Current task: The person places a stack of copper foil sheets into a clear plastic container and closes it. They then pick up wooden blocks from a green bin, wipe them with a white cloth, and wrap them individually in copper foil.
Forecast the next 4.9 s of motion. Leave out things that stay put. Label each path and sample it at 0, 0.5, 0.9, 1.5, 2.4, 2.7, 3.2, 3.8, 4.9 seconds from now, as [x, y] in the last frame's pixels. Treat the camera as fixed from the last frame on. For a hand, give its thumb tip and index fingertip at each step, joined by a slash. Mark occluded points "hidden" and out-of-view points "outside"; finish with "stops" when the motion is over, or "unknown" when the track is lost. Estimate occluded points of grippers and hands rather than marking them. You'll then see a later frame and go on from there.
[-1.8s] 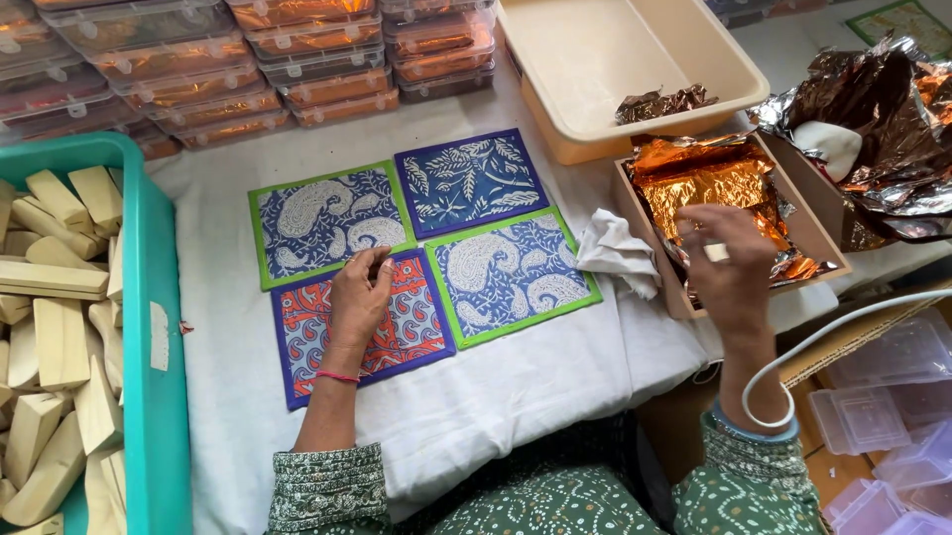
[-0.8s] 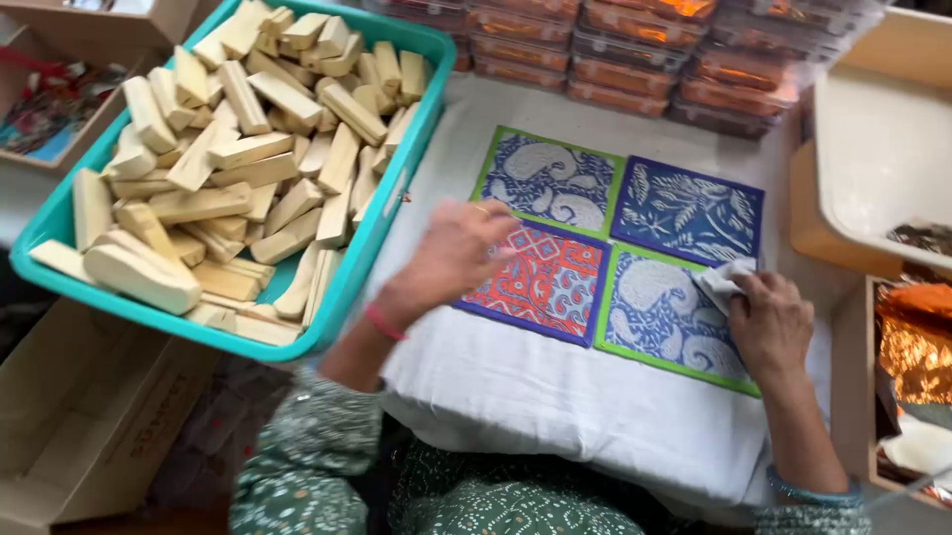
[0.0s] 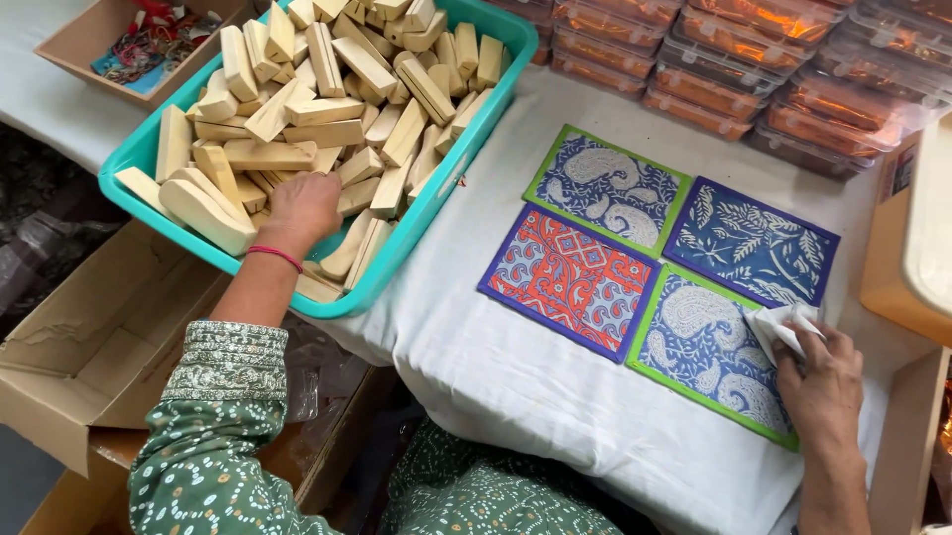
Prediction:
white wiping cloth: [779, 327] [782, 325] [790, 323] [724, 251] [810, 235] [778, 257] [702, 256] [794, 260] [637, 283]
pale wooden block: [354, 198] [353, 193] [356, 163] [711, 214] [744, 252] [733, 245] [754, 234] [729, 254] [655, 225]
left hand: [332, 213]/[330, 195] [336, 209]/[330, 184] [355, 179]/[323, 125] [674, 213]/[693, 227] [720, 270]/[728, 251] [725, 286]/[728, 230] [700, 291]/[711, 268] [723, 273]/[726, 241] [617, 191]/[671, 210]
right hand: [779, 347]/[787, 325] [780, 347]/[788, 319] [788, 344]/[801, 315] [715, 280]/[740, 251] [797, 252]/[807, 232] [777, 254]/[782, 241] [708, 278]/[715, 250] [803, 254]/[826, 233] [659, 300]/[648, 252]

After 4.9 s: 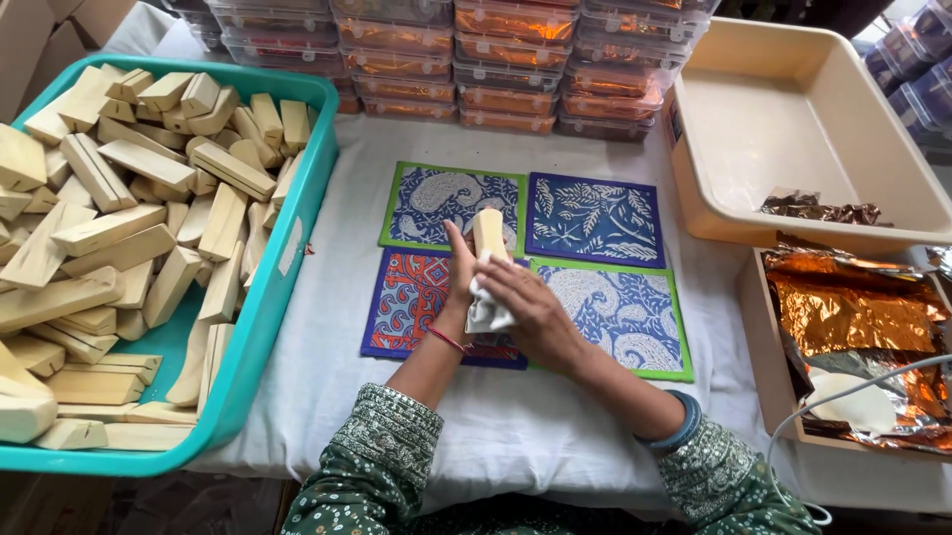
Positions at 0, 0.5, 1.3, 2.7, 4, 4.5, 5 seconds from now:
white wiping cloth: [488, 302] [571, 242] [570, 256] [536, 282] [553, 257] [514, 279] [486, 277]
pale wooden block: [489, 242] [539, 298] [510, 253] [524, 250] [532, 274] [497, 241] [489, 237]
left hand: [448, 224]/[500, 223] [546, 262]/[563, 267] [475, 229]/[514, 223] [506, 243]/[527, 266] [544, 254]/[556, 260] [488, 234]/[507, 230] [472, 228]/[502, 227]
right hand: [514, 308]/[484, 271] [580, 229]/[578, 219] [594, 236]/[593, 221] [525, 264]/[529, 256] [555, 249]/[548, 241] [521, 281]/[520, 258] [502, 297]/[490, 259]

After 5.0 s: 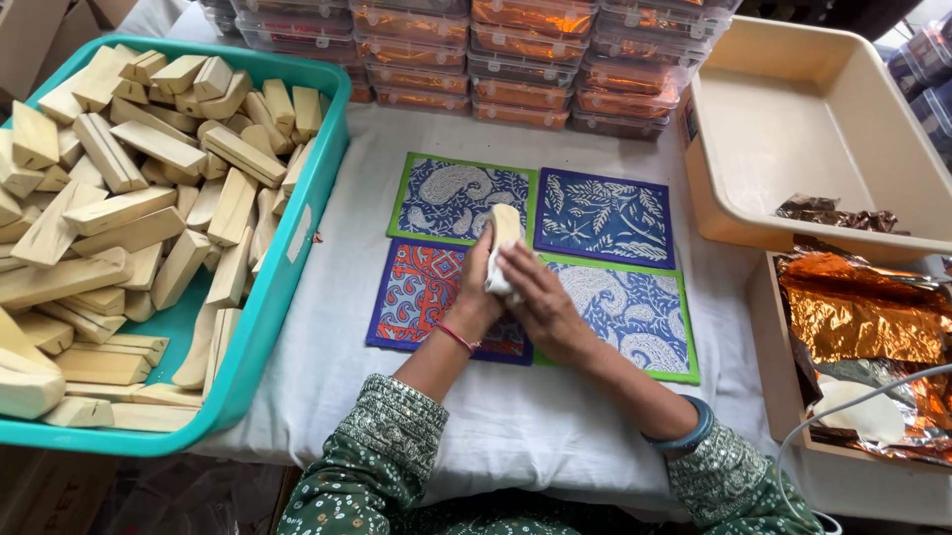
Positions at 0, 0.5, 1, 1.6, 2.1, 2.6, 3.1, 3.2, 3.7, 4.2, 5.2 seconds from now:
white wiping cloth: [501, 273] [577, 238] [498, 282] [582, 249] [573, 244] [575, 286] [581, 249] [523, 275] [590, 252] [583, 244] [562, 269]
pale wooden block: [506, 235] [553, 285] [497, 244] [557, 244] [543, 247] [548, 248] [546, 264] [549, 242] [561, 295] [562, 286] [564, 246]
left hand: [489, 224]/[519, 226] [550, 246]/[572, 266] [481, 224]/[501, 225] [562, 256]/[556, 237] [558, 258]/[556, 246] [528, 234]/[558, 230] [516, 234]/[551, 235] [509, 236]/[546, 238] [554, 258]/[574, 282] [552, 254]/[562, 259] [542, 248]/[534, 219]
right hand: [516, 294]/[506, 256] [582, 245]/[573, 221] [503, 318]/[496, 272] [594, 243]/[593, 219] [577, 253]/[574, 225] [569, 250]/[560, 251] [588, 253]/[583, 227] [545, 285]/[535, 247] [588, 245]/[583, 235] [586, 244]/[584, 233] [566, 258]/[565, 243]

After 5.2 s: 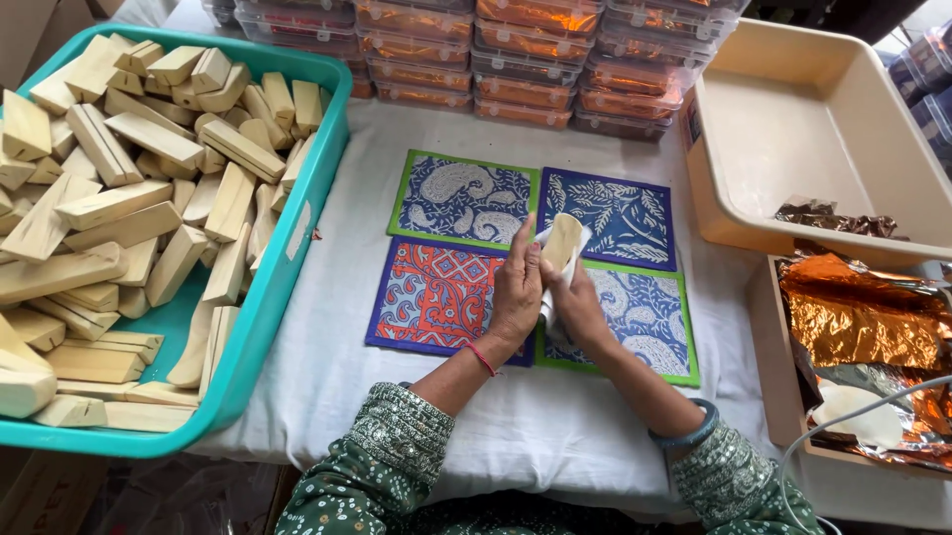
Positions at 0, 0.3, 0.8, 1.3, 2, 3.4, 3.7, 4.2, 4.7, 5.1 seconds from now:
white wiping cloth: [556, 267] [578, 298] [622, 223] [545, 244] [612, 229] [617, 222] [539, 260] [628, 221] [587, 233] [552, 260]
pale wooden block: [559, 245] [562, 251] [577, 258] [534, 256] [575, 255] [565, 243] [576, 235] [567, 238] [561, 257] [522, 238]
left hand: [537, 246]/[530, 217] [539, 234]/[533, 207] [576, 276]/[561, 244] [554, 261]/[531, 245] [567, 268]/[573, 247] [567, 262]/[561, 245] [546, 270]/[553, 246] [555, 245]/[564, 231] [571, 272]/[567, 232] [564, 281]/[558, 245]
right hand: [561, 256]/[560, 242] [576, 246]/[557, 251] [633, 225]/[615, 218] [562, 259]/[561, 239] [615, 236]/[609, 222] [607, 237]/[600, 227] [541, 278]/[548, 259] [610, 230]/[607, 229] [583, 250]/[578, 243] [557, 274]/[557, 248]

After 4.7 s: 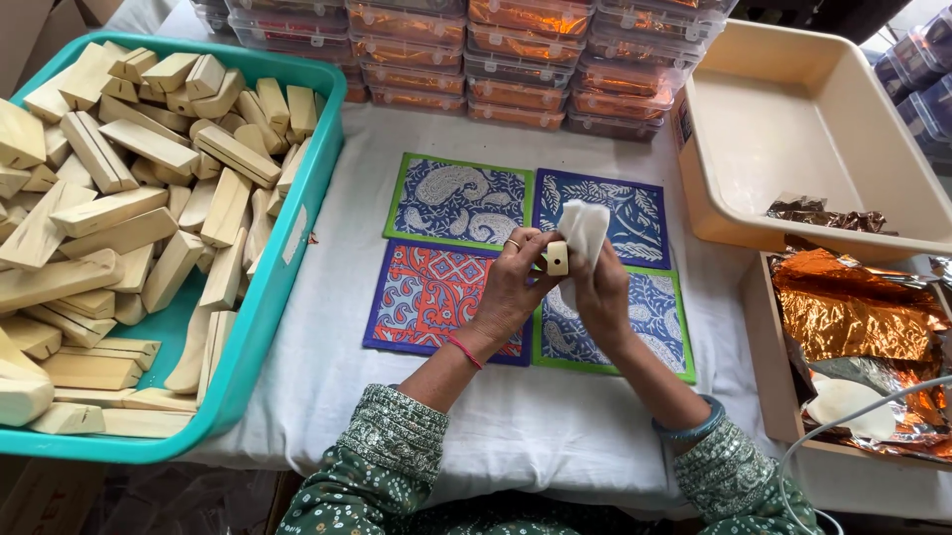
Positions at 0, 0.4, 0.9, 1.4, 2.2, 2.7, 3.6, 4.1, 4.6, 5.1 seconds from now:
white wiping cloth: [583, 235] [549, 262] [594, 231] [587, 232] [572, 238] [565, 244] [529, 238] [500, 251] [597, 200] [547, 210]
pale wooden block: [558, 259] [518, 241] [473, 220] [430, 239] [420, 251] stops
pale wooden block: [59, 278] [59, 278] [59, 278] [59, 278] [72, 274] [120, 198] [549, 221] [533, 222] [563, 261] [536, 252]
left hand: [568, 273]/[563, 234] [562, 282]/[554, 247] [488, 237]/[461, 221] [443, 245]/[409, 227] [77, 297]/[77, 279] [152, 219]/[99, 189] [528, 220]/[550, 228] [511, 210]/[542, 223] [541, 223]/[578, 223] [513, 222]/[546, 221]
right hand: [580, 252]/[574, 244] [554, 276]/[554, 250] [596, 229]/[594, 246] [589, 230]/[588, 235] [570, 240]/[574, 244] [577, 243]/[575, 218] [540, 268]/[536, 237] [520, 291]/[510, 274] [585, 231]/[588, 208] [556, 252]/[556, 227]

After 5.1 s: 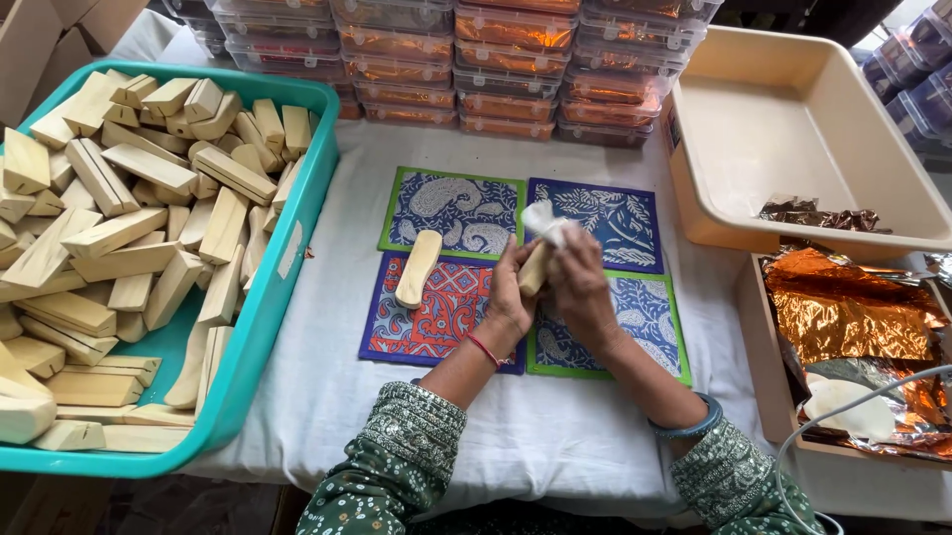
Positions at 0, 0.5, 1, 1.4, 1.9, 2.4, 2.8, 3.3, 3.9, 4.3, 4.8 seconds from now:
white wiping cloth: [543, 226] [563, 226] [542, 235] [602, 230] [513, 274] [573, 224] [502, 276] [592, 256] [534, 254] [536, 255] [595, 276]
pale wooden block: [534, 267] [543, 251] [553, 236] [563, 266] [524, 236] [545, 264] [527, 241] [566, 286] [543, 262] [560, 242] [581, 270]
left hand: [510, 238]/[544, 236] [522, 234]/[542, 217] [529, 241]/[552, 230] [547, 250]/[573, 240] [476, 224]/[526, 208] [543, 249]/[548, 229] [473, 225]/[525, 220] [545, 248]/[570, 259] [501, 242]/[545, 232] [512, 238]/[557, 239] [572, 265]/[578, 271]
right hand: [553, 267]/[552, 243] [529, 281]/[556, 232] [544, 273]/[542, 242] [594, 242]/[598, 205] [533, 296]/[514, 269] [559, 259]/[565, 215] [523, 313]/[502, 282] [601, 239]/[593, 245] [546, 282]/[539, 260] [541, 284]/[533, 264] [611, 238]/[592, 244]

